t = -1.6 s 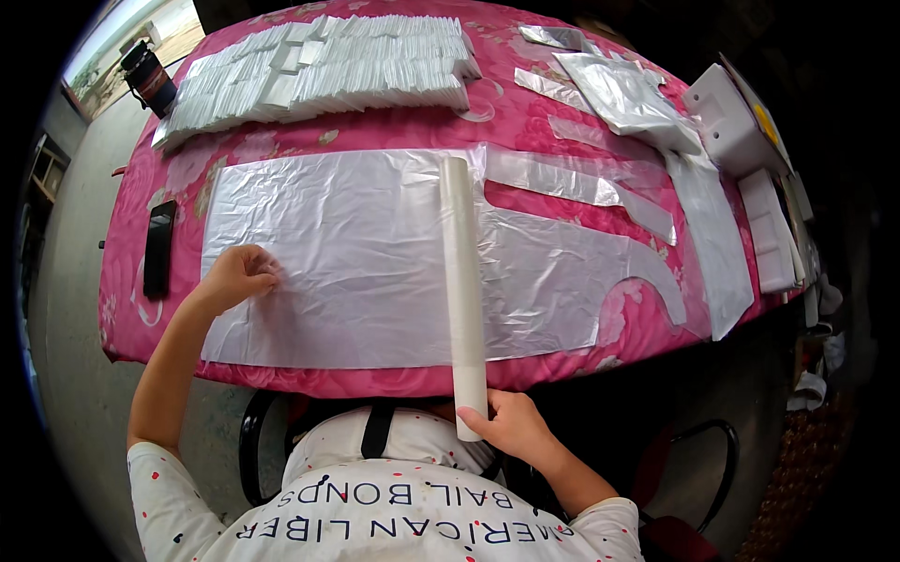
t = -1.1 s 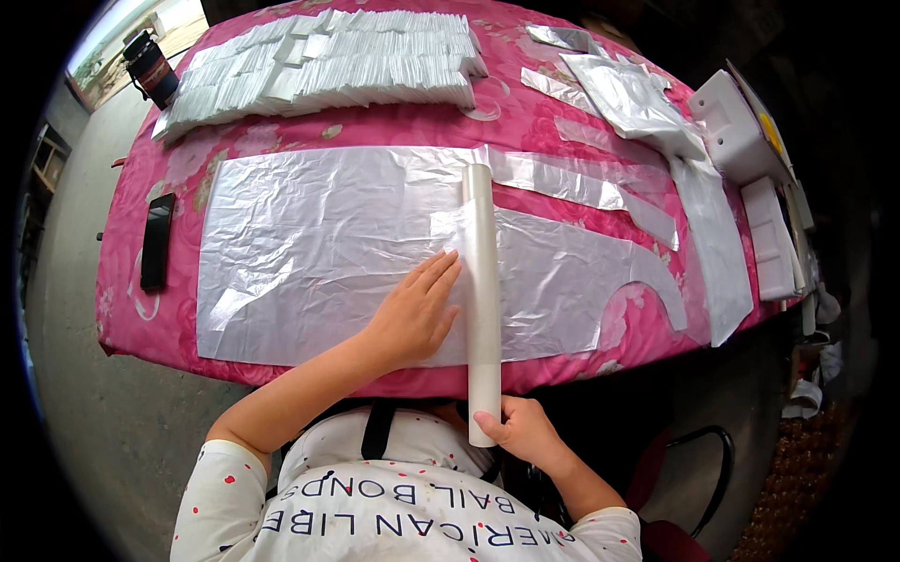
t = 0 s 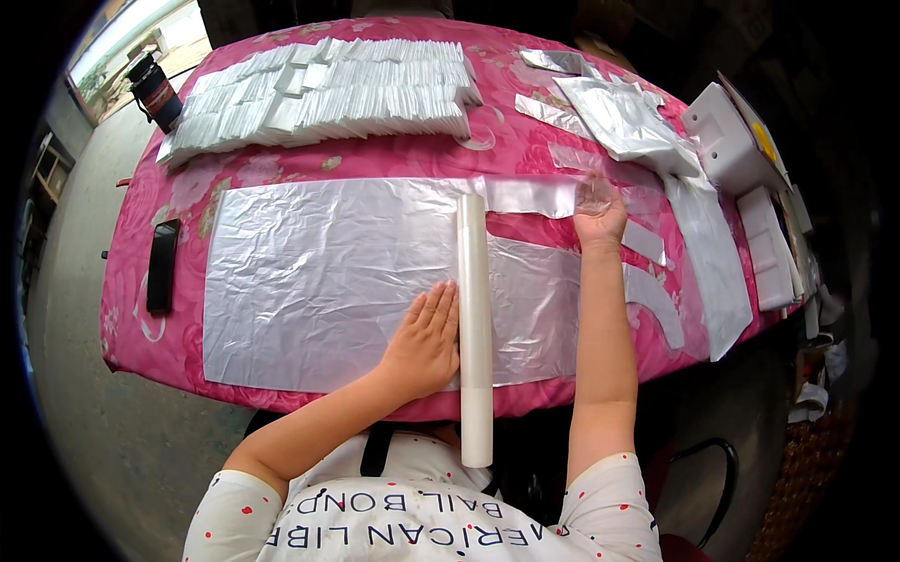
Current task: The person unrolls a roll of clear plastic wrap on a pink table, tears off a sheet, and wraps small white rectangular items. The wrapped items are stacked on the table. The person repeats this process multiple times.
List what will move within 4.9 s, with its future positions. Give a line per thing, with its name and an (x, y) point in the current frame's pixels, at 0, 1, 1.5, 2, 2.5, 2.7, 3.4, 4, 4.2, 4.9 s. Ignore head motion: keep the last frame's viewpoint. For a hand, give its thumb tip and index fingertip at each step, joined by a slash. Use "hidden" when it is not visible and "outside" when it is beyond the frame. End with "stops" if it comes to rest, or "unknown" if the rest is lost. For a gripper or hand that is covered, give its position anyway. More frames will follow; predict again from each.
long cream-white roller tube: (474, 326) (474, 326) (475, 330) (340, 316) (259, 314) (232, 302) (294, 304) (325, 321) (325, 327) (328, 361)
translucent white plastic apron sheet: (352, 281) (335, 276) (332, 280) (274, 284) (243, 301) (230, 297) (299, 283) (330, 301) (331, 307) (335, 330)
left hand: (454, 341)/(455, 296) (468, 335)/(465, 294) (462, 342)/(452, 287) (280, 356)/(251, 302) (260, 431)/(229, 392) (266, 427)/(236, 391) (251, 448)/(321, 440) (314, 456)/(341, 430) (304, 458)/(343, 436) (296, 422)/(334, 438)
right hand: (615, 185)/(603, 174) (246, 348)/(238, 300) (485, 363)/(482, 308) (319, 415)/(290, 369) (250, 328)/(236, 293) (221, 301)/(216, 250) (294, 223)/(307, 199) (334, 220)/(346, 208) (341, 224)/(349, 215) (400, 243)/(414, 230)

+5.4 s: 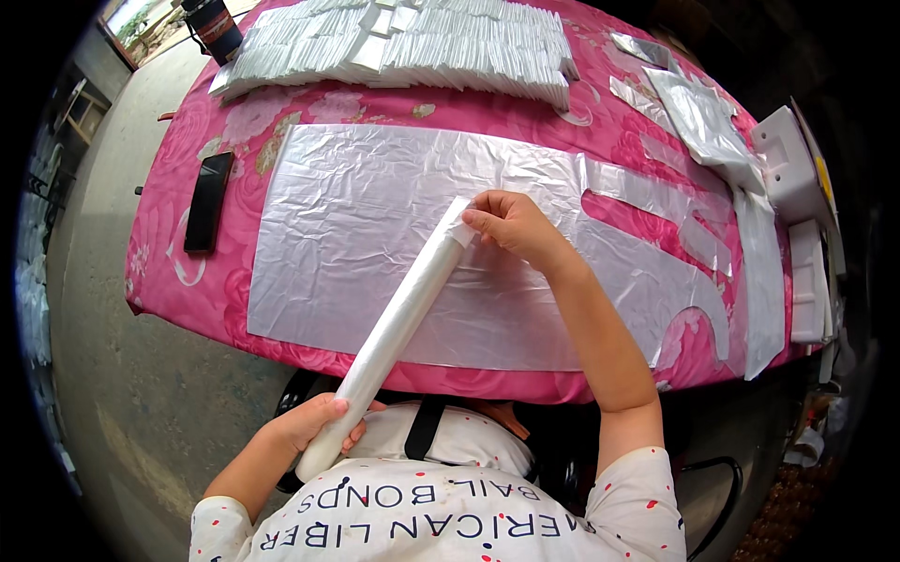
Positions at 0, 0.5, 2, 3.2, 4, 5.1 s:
long cream-white roller tube: (392, 332) (405, 365) (502, 286) (512, 176) stops
translucent white plastic apron sheet: (411, 299) (490, 279) (489, 271) (486, 274) (492, 282) (491, 251)
left hand: (343, 402)/(382, 410) (345, 436)/(367, 428) (472, 424)/(490, 360) (447, 396)/(477, 370) (468, 344)/(471, 279) (466, 309)/(475, 293)
right hand: (468, 212)/(465, 216) (584, 179)/(581, 185) (529, 314)/(518, 276) (536, 222)/(517, 188) (506, 312)/(500, 299) (529, 280)/(504, 253)

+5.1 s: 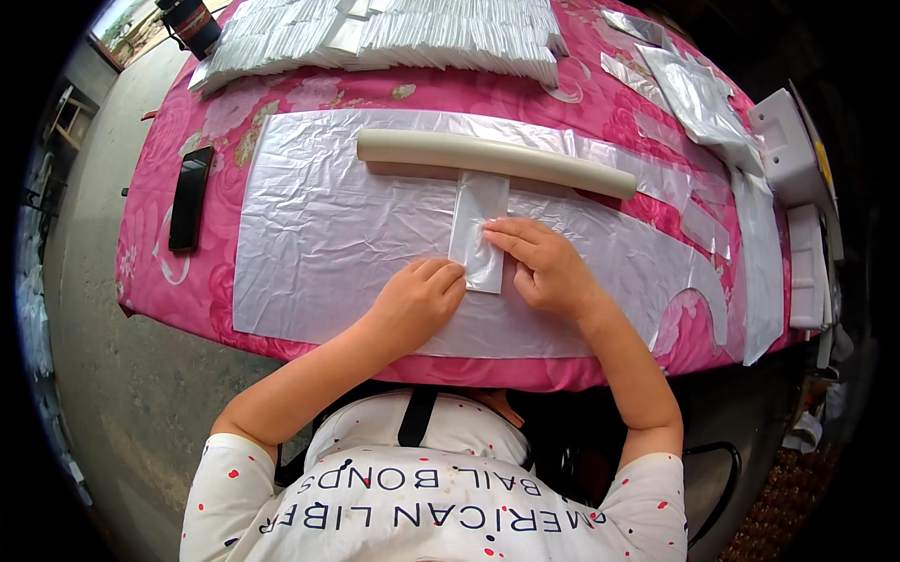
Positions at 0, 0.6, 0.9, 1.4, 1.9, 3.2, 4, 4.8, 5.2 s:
long cream-white roller tube: (499, 159) (499, 159) (499, 159) (499, 159) (499, 159) (499, 159) (498, 174) (536, 268) (557, 289)
translucent white plastic apron sheet: (478, 235) (468, 300) (463, 268) (465, 265) (467, 264) (513, 209) (599, 106) stops
translucent white plastic apron sheet: (401, 230) (401, 230) (401, 230) (401, 230) (401, 230) (401, 230) (401, 230) (401, 230) (508, 238)
left hand: (453, 296)/(462, 279) (444, 362)/(463, 317) (445, 297)/(432, 244) (478, 300)/(466, 231) (494, 326)/(465, 236) (382, 383)/(386, 356) (395, 382)/(404, 355) (542, 361)/(550, 281) (566, 382)/(567, 315)
right hand: (519, 265)/(491, 237) (490, 327)/(481, 311) (484, 277)/(488, 288) (484, 272)/(490, 287) (501, 300)/(517, 288) (529, 219)/(523, 220) (576, 148)/(585, 125) (610, 308)/(621, 270) (698, 296)/(702, 287)

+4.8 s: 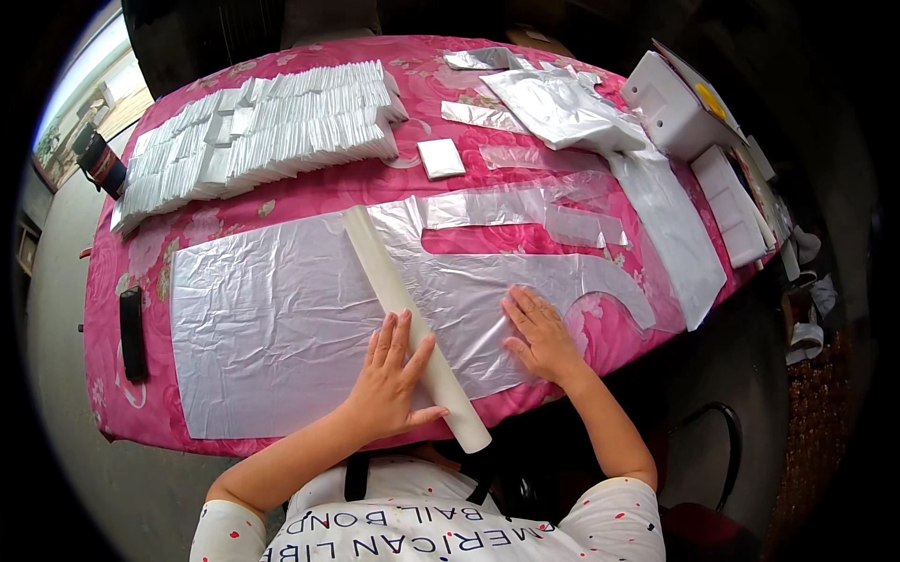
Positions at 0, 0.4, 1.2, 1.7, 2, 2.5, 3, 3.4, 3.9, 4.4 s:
long cream-white roller tube: (411, 332) (436, 344) (435, 345) (440, 344) (439, 346) stops
translucent white plastic apron sheet: (345, 320) (354, 314) (326, 320) (328, 318) (317, 323) (316, 322) (315, 320) (313, 323) (308, 325) (318, 314)
left hand: (447, 410)/(429, 338) (477, 422)/(460, 362) (269, 371)/(272, 360) (213, 331)/(219, 310) (404, 356)/(400, 311) unknown
right hand: (510, 340)/(510, 302) (612, 292)/(614, 282) (458, 438)/(478, 418) (453, 451)/(468, 437) (456, 452)/(467, 439) (439, 408)/(471, 408) (442, 209)/(429, 215) (591, 166)/(578, 151) (453, 136)/(424, 112) (208, 387)/(200, 352)

